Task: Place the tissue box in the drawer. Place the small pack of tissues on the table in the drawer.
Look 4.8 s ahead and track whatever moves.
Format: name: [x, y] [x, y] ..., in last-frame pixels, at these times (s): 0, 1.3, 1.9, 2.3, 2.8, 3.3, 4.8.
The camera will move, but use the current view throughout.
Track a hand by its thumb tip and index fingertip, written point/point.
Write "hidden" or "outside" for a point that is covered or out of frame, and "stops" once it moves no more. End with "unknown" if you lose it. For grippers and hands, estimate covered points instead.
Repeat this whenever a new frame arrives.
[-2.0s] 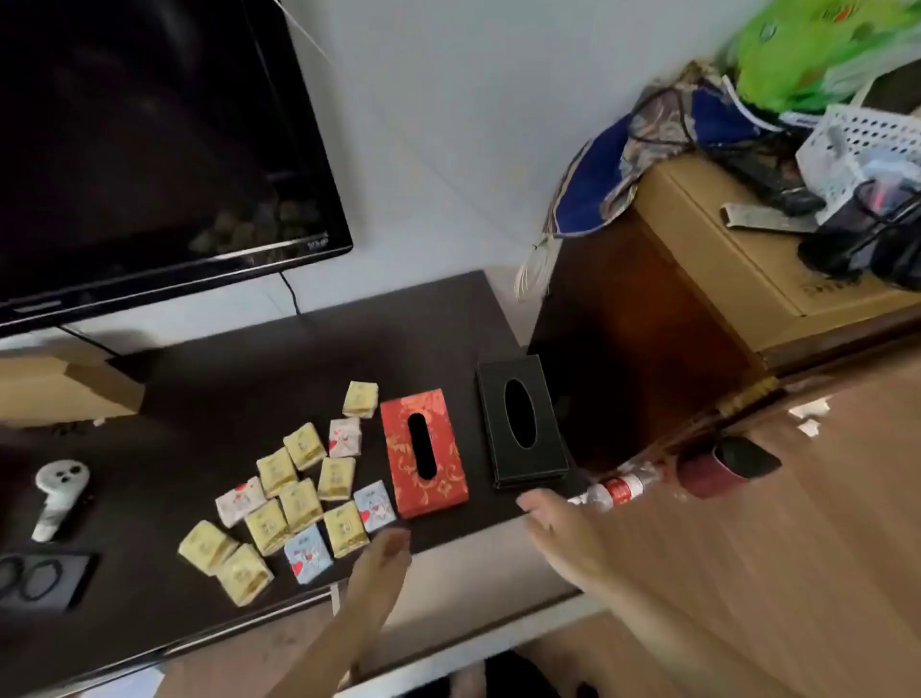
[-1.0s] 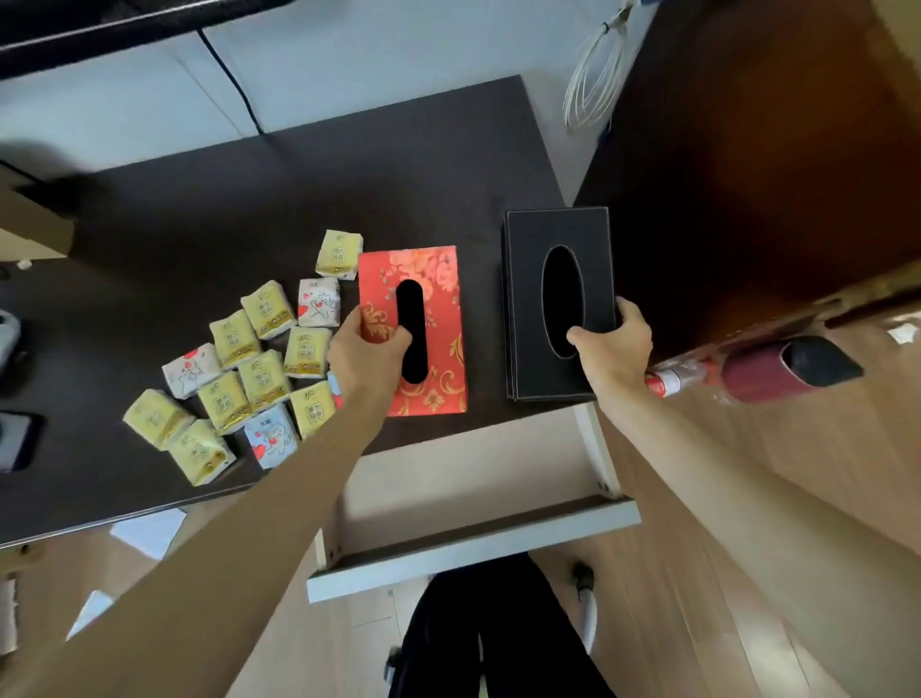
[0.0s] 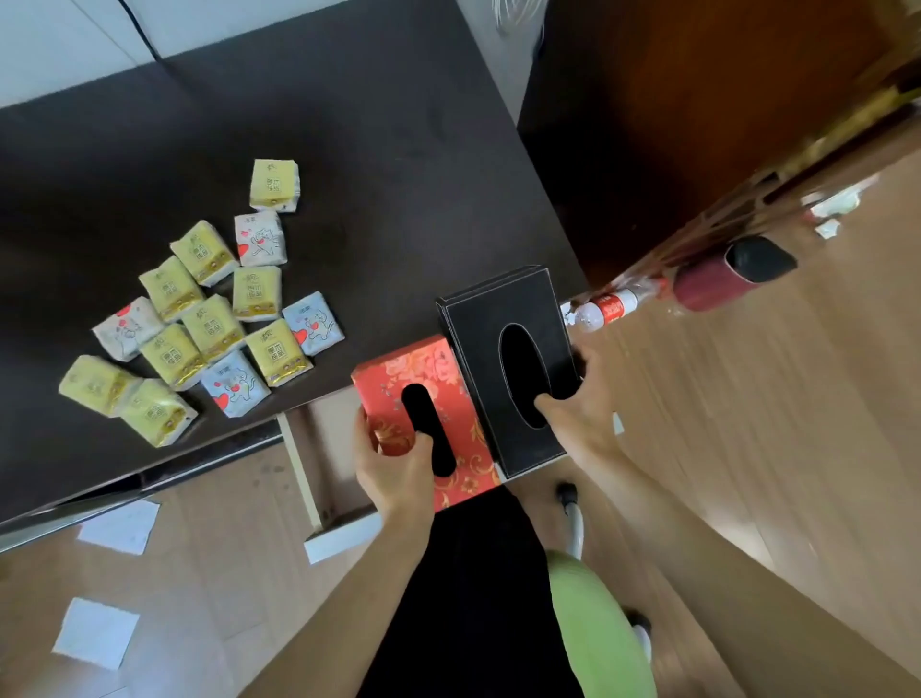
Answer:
red floral tissue box: [427, 426] [475, 462] [468, 466] stops
black leather tissue box: [518, 373] [544, 413] [529, 405] stops
yellow tissue pack: [214, 327] [214, 327] [214, 327] [214, 327] [222, 325] [223, 335] [364, 428]
yellow tissue pack: [278, 353] [278, 353] [278, 353] [278, 353] [276, 354] [283, 365] [391, 423]
left hand: [425, 432]/[377, 402] [465, 451]/[433, 444] [410, 453]/[416, 441] [204, 374]/[203, 350] [226, 348]/[216, 321] [219, 349]/[210, 305] [364, 459]/[359, 416]
right hand: [538, 405]/[559, 351] [559, 448]/[580, 397] [473, 373]/[465, 375] [289, 339]/[277, 316] [297, 377]/[265, 343] [292, 403]/[288, 354] [398, 445]/[388, 408]

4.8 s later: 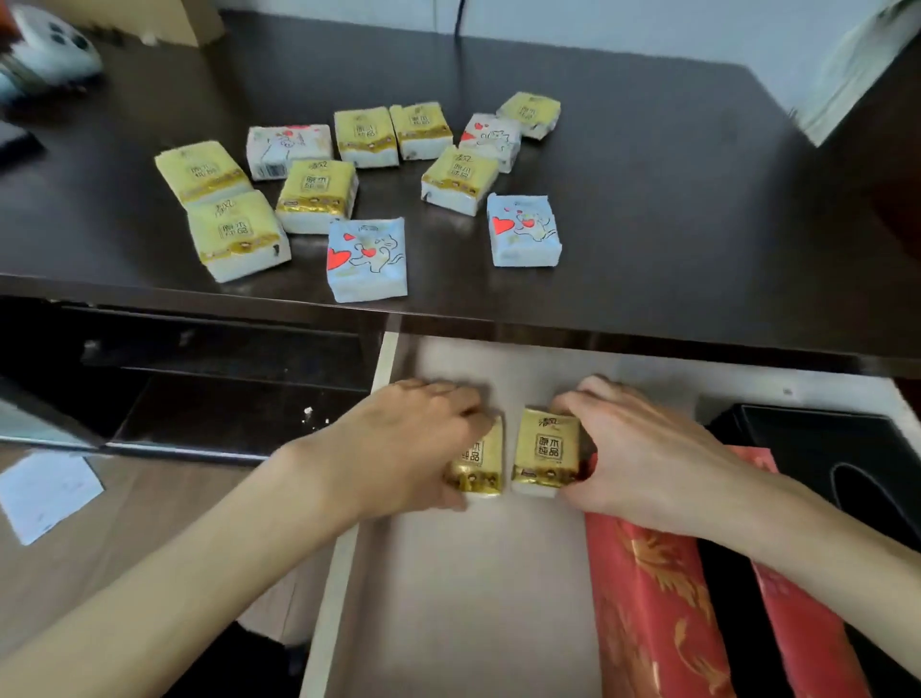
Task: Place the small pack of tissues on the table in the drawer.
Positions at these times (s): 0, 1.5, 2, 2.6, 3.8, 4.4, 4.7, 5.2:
yellow tissue pack: [476, 455] [488, 437] [477, 444] [477, 444] [477, 444] [484, 450] [485, 439] [485, 440]
yellow tissue pack: [239, 235] [239, 235] [239, 235] [239, 247] [477, 578] [467, 573] [472, 550] [474, 548]
yellow tissue pack: [317, 194] [317, 194] [317, 194] [319, 190] [556, 526] [547, 545] [548, 537] [548, 532]
left hand: [464, 498]/[487, 422] [514, 469]/[505, 401] [235, 260]/[217, 214] [253, 280]/[210, 261] [494, 632]/[494, 511] [478, 581]/[504, 428] [475, 564]/[484, 460] [487, 544]/[481, 459]
right hand: [548, 494]/[547, 427] [507, 482]/[524, 382] [333, 189]/[327, 168] [307, 218]/[314, 170] [553, 615]/[538, 471] [543, 590]/[539, 450] [535, 579]/[551, 474] [531, 572]/[540, 460]

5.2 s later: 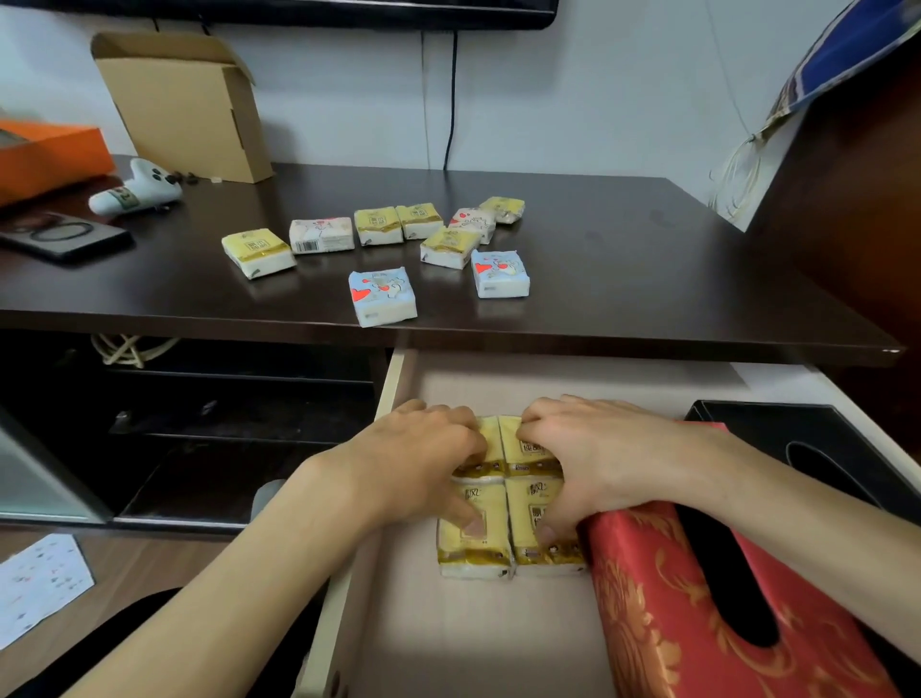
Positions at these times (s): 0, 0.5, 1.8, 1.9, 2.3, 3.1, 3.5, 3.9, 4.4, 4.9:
yellow tissue pack: [544, 521] [540, 515] [540, 515] [540, 515] [540, 515] [540, 515] [540, 515] [540, 515] [542, 541] [547, 538]
yellow tissue pack: [378, 226] [378, 226] [390, 205] [399, 249] [464, 476] [472, 623] [463, 652] [461, 645] [478, 640] [478, 640]
yellow tissue pack: [449, 246] [449, 246] [445, 235] [446, 231] [498, 272] [546, 617] [540, 646] [556, 644] [565, 644] [565, 644]
left hand: [487, 529]/[479, 462] [416, 316]/[422, 321] [412, 242]/[390, 192] [419, 283]/[394, 225] [484, 544]/[458, 449] [489, 679]/[469, 592] [503, 686]/[473, 601] [463, 655]/[474, 527] [488, 660]/[485, 551] [482, 488]/[465, 476]
right hand: [529, 544]/[532, 457] [485, 308]/[479, 319] [421, 259]/[443, 230] [420, 253]/[441, 219] [485, 301]/[513, 264] [543, 685]/[568, 612] outside/[541, 613] [545, 665]/[537, 533] [513, 619]/[559, 568] [561, 448]/[543, 456]

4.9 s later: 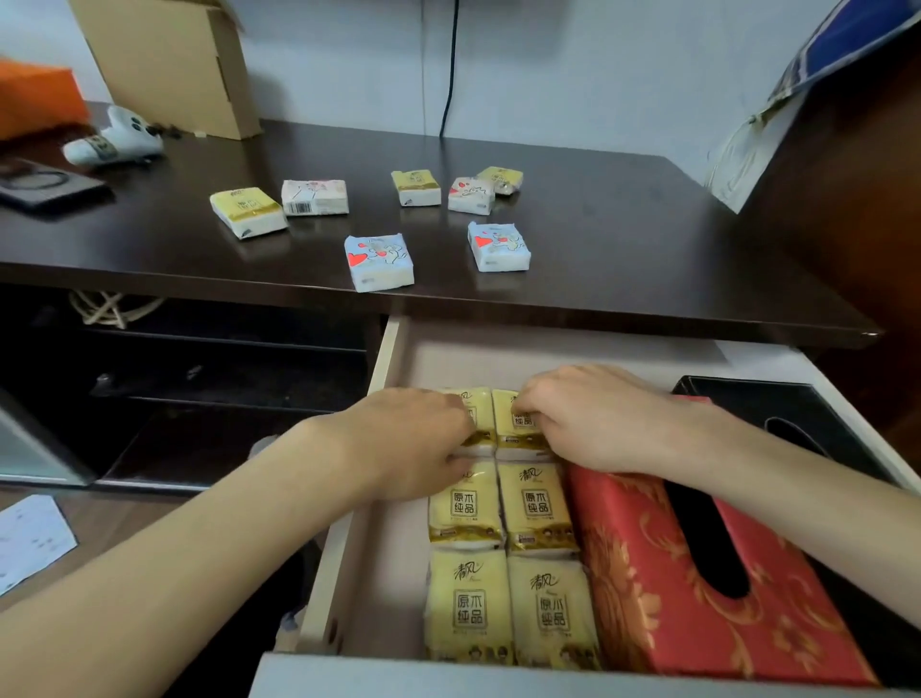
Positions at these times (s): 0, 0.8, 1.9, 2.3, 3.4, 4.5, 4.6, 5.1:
yellow tissue pack: [247, 212] [247, 212] [294, 184] [460, 345] [469, 417] stops
yellow tissue pack: [416, 187] [416, 187] [411, 166] [535, 284] [527, 418] stops
pink cartoon tissue pack: [315, 197] [315, 197] [315, 197] [315, 197] [315, 197] [315, 197] [315, 197] [337, 203]
left hand: [475, 454]/[457, 442] [302, 244]/[310, 220] [318, 211]/[284, 163] [478, 391]/[482, 317] [489, 424]/[482, 344] [437, 225]/[447, 222] [406, 212]/[410, 202] [344, 203]/[326, 206]
right hand: [553, 417]/[533, 425] [429, 232]/[400, 234] [398, 189]/[424, 139] [528, 323]/[523, 255] [510, 405]/[504, 380] [548, 219]/[526, 218] [526, 205]/[508, 200] [453, 205]/[456, 205]

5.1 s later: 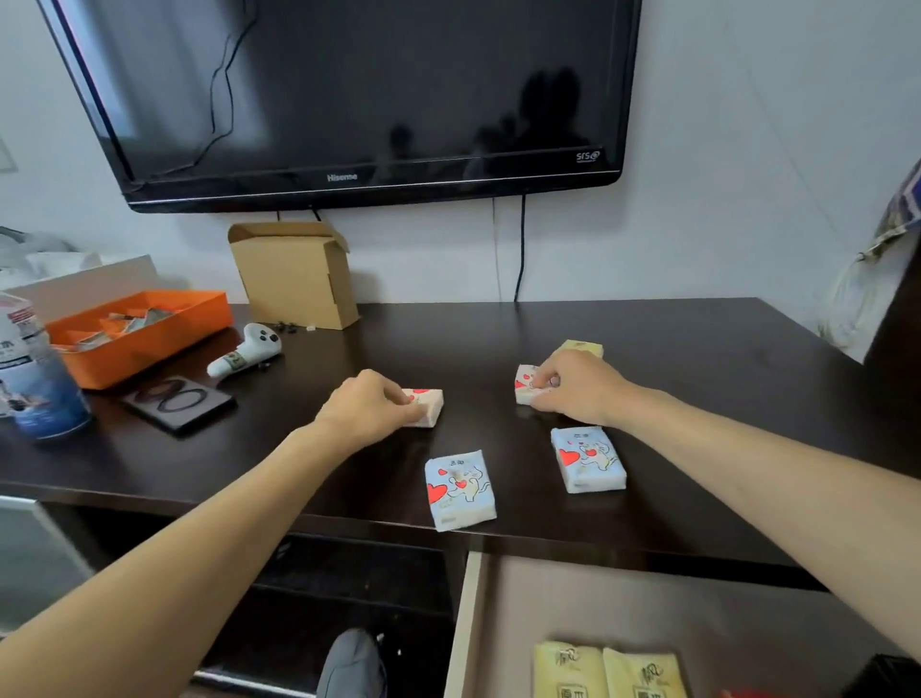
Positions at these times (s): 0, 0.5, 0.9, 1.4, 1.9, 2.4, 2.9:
pink cartoon tissue pack: [419, 407] [449, 410] [493, 460] outside outside outside outside
pink cartoon tissue pack: [534, 384] [513, 401] [580, 435] outside outside outside outside
blue cartoon tissue pack: [460, 489] [460, 489] [460, 489] [460, 489] [460, 489] [460, 489] [472, 467]
left hand: [425, 410]/[409, 408] [452, 431]/[439, 395] [502, 503]/[488, 400] outside outside outside/[593, 677] [490, 502]/[464, 439]
right hand: [532, 398]/[535, 393] [510, 418]/[518, 398] [566, 473]/[571, 392] outside outside outside [567, 493]/[566, 423]

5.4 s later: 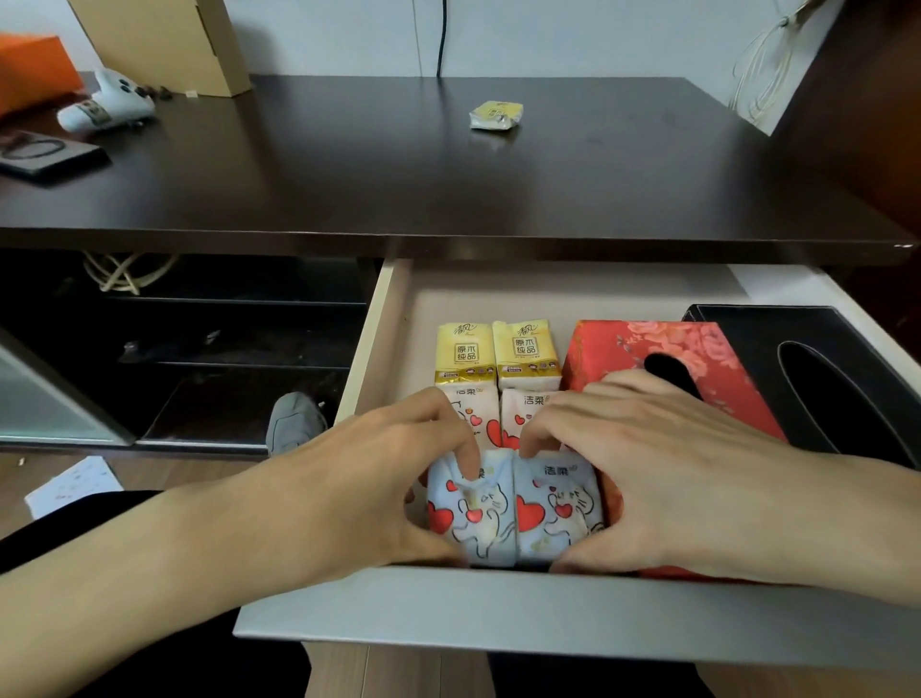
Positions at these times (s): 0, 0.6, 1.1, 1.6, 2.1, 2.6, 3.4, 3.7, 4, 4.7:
yellow tissue pack: [497, 115] [497, 115] [497, 115] [497, 115] [497, 115] [497, 115] [497, 115] [488, 115] [485, 113] [530, 338]
pink cartoon tissue pack: [527, 414] [527, 414] [527, 414] [538, 430] stops
left hand: [474, 564]/[486, 479] [470, 517]/[476, 482] [470, 512]/[469, 495] [491, 439]/[501, 405] [491, 442]/[504, 398] [468, 357]/[471, 327] [433, 187]/[438, 204] [424, 196]/[432, 205] [438, 207]/[448, 220] [469, 367]/[474, 358]
right hand: [546, 571]/[510, 479] [548, 530]/[527, 488] [538, 513]/[507, 464] [518, 442]/[542, 391] [521, 393]/[526, 383] [552, 338]/[524, 338] [519, 106]/[511, 108] [472, 128]/[490, 115] [470, 125]/[489, 131] [512, 360]/[536, 352]

